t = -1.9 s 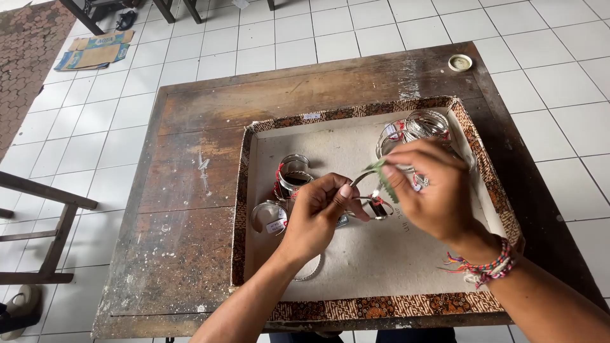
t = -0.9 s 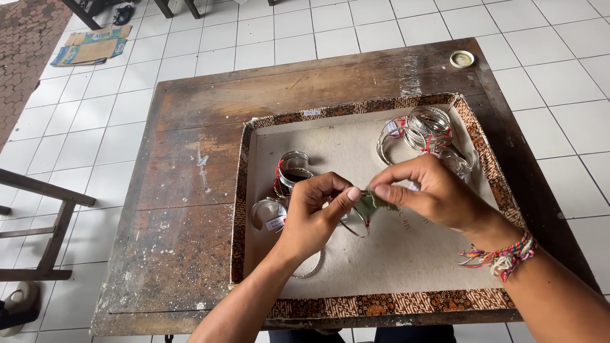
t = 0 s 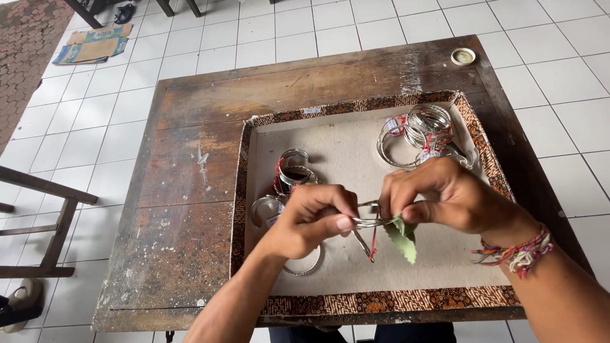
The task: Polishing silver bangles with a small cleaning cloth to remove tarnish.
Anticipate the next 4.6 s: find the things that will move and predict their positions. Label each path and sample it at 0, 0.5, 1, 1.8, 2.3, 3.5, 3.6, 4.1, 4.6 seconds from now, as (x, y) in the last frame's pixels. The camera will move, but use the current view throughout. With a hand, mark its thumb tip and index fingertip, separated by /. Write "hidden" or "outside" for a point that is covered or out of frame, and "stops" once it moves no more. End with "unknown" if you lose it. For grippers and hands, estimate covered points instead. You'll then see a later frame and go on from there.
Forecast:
green polishing cloth: (402, 238) (385, 236) (388, 219) (383, 201) (406, 139) (385, 211) (389, 220) (394, 224) (388, 233)
tied set of thin silver bangles with tag: (369, 223) (365, 214) (358, 214) (359, 198) (360, 195) (365, 203) (370, 207) stops
left hand: (353, 222)/(351, 228) (361, 225)/(363, 234) (354, 208)/(361, 217) (350, 187)/(356, 195) (343, 185)/(352, 169) (357, 193)/(361, 215) (360, 203)/(361, 220) (355, 208)/(364, 225) (374, 213)/(368, 227)
right hand: (400, 218)/(403, 229) (368, 226)/(386, 227) (394, 203)/(392, 214) (382, 179)/(373, 193) (433, 125)/(423, 130) (382, 203)/(379, 205) (385, 207)/(382, 211) (392, 213)/(390, 223) (371, 220)/(387, 231)

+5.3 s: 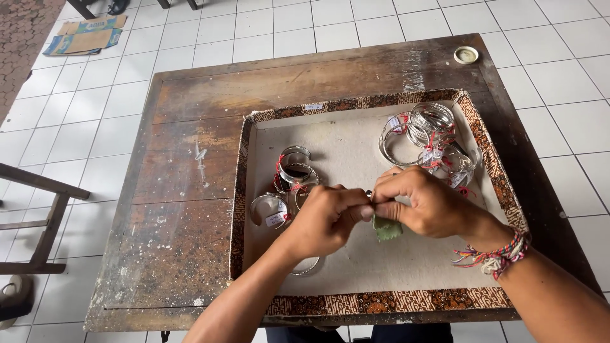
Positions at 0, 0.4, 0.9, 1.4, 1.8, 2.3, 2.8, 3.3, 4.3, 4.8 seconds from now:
green polishing cloth: (387, 228) (402, 224) (403, 223) (404, 227) (397, 228) (389, 229) (398, 221) (396, 215) (397, 232) (385, 226)
tied set of thin silver bangles with tag: (369, 198) (372, 208) (373, 209) (374, 209) (372, 207) (369, 202) (368, 207) (370, 204) (369, 215) (366, 206)
left hand: (373, 211)/(366, 221) (362, 212)/(362, 226) (356, 214)/(362, 228) (364, 217)/(361, 228) (374, 214)/(357, 230) (372, 214)/(364, 228) (356, 208)/(354, 226) (362, 206)/(356, 223) (358, 212)/(353, 233) (372, 220)/(366, 232)
right hand: (370, 209)/(388, 224) (398, 206)/(400, 218) (406, 206)/(403, 219) (400, 209)/(401, 221) (382, 211)/(396, 228) (377, 210)/(394, 227) (396, 203)/(397, 226) (389, 197)/(399, 218) (391, 211)/(398, 232) (381, 211)/(390, 226)

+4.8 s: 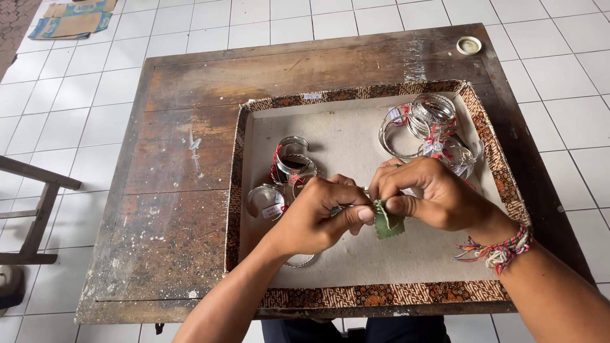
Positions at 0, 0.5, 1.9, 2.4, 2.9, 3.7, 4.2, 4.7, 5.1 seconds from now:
left hand: (374, 215)/(366, 227) (368, 210)/(359, 225) (362, 227)/(355, 230) (372, 203)/(360, 216) (371, 207)/(362, 223) (370, 200)/(362, 224) (372, 201)/(364, 222) (378, 203)/(368, 222) (378, 205)/(369, 224)
right hand: (384, 206)/(392, 221) (393, 206)/(397, 223) (377, 209)/(381, 222) (366, 199)/(385, 215) (382, 203)/(395, 220) (380, 201)/(390, 219) stops

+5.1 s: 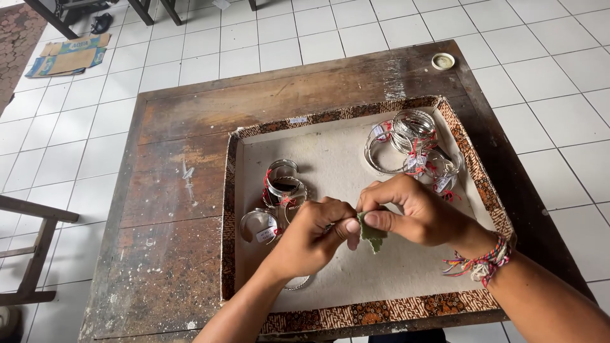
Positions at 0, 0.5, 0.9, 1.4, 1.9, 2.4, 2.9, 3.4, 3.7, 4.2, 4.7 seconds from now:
green polishing cloth: (372, 233) (379, 235) (381, 250) (373, 240) (382, 244) (372, 243) (375, 247) (385, 235) (382, 229) (379, 223) (374, 240)
tied set of thin silver bangles with tag: (357, 216) (356, 218) (355, 230) (354, 217) (349, 228) (353, 226) (360, 224) (354, 220) (357, 221) (359, 229) (359, 229)
left hand: (362, 224)/(356, 243) (351, 222)/(349, 240) (348, 233)/(345, 253) (356, 222)/(349, 242) (354, 240)/(354, 255) (356, 228)/(348, 250) (363, 232)/(351, 246) (337, 222)/(344, 244) (344, 227)/(344, 245) (356, 230)/(353, 251) (358, 228)/(355, 253)
right hand: (359, 219)/(374, 237) (366, 221)/(381, 237) (367, 233)/(380, 250) (354, 221)/(375, 238) (375, 232)/(377, 242) (355, 232)/(372, 247) (354, 234)/(376, 243) (382, 217)/(384, 239) (377, 214)/(375, 233) (372, 211)/(372, 229) (363, 233)/(371, 248)

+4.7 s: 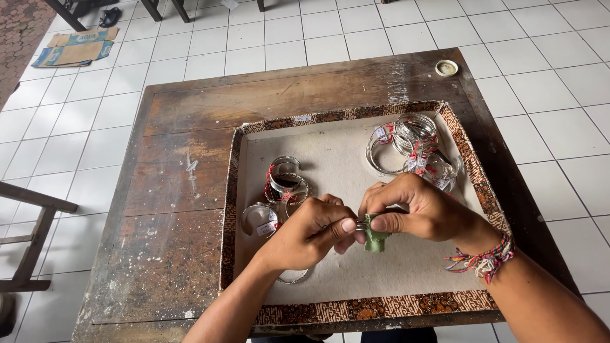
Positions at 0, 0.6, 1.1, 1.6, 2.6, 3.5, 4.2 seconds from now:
green polishing cloth: (375, 235) (374, 221) (367, 234) (367, 233) (367, 233) (372, 236) (381, 238)
tied set of thin silver bangles with tag: (360, 224) (356, 209) (354, 216) (354, 212) (357, 216) (353, 221) (353, 219)
left hand: (359, 223)/(355, 248) (356, 214)/(348, 230) (359, 222)/(346, 240) (358, 219)/(351, 236) (361, 224)/(355, 234) (352, 216)/(348, 235) (343, 219)/(343, 238)
right hand: (364, 227)/(371, 243) (369, 209)/(373, 224) (354, 220)/(363, 236) (357, 218)/(362, 233) (355, 221)/(373, 235) (359, 219)/(377, 240) (368, 223)/(383, 240)

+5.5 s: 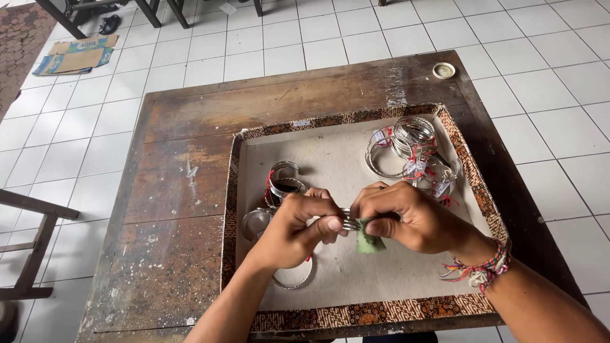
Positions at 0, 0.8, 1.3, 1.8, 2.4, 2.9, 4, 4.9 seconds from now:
green polishing cloth: (369, 238) (368, 197) (361, 227) (371, 226) (372, 227) (372, 234) (374, 226) (370, 225)
tied set of thin silver bangles with tag: (350, 221) (344, 206) (352, 211) stops
left hand: (345, 220)/(339, 240) (331, 204)/(335, 222) (341, 207)/(343, 223) (345, 211)/(345, 234) (338, 206)/(340, 229) (335, 210)/(338, 230) stops
right hand: (360, 229)/(372, 244) (387, 183)/(378, 207) (358, 212)/(362, 232) (363, 219)/(376, 232) (362, 212)/(376, 233) (364, 223)/(380, 238) (362, 223)/(379, 235) (367, 217)/(375, 232)

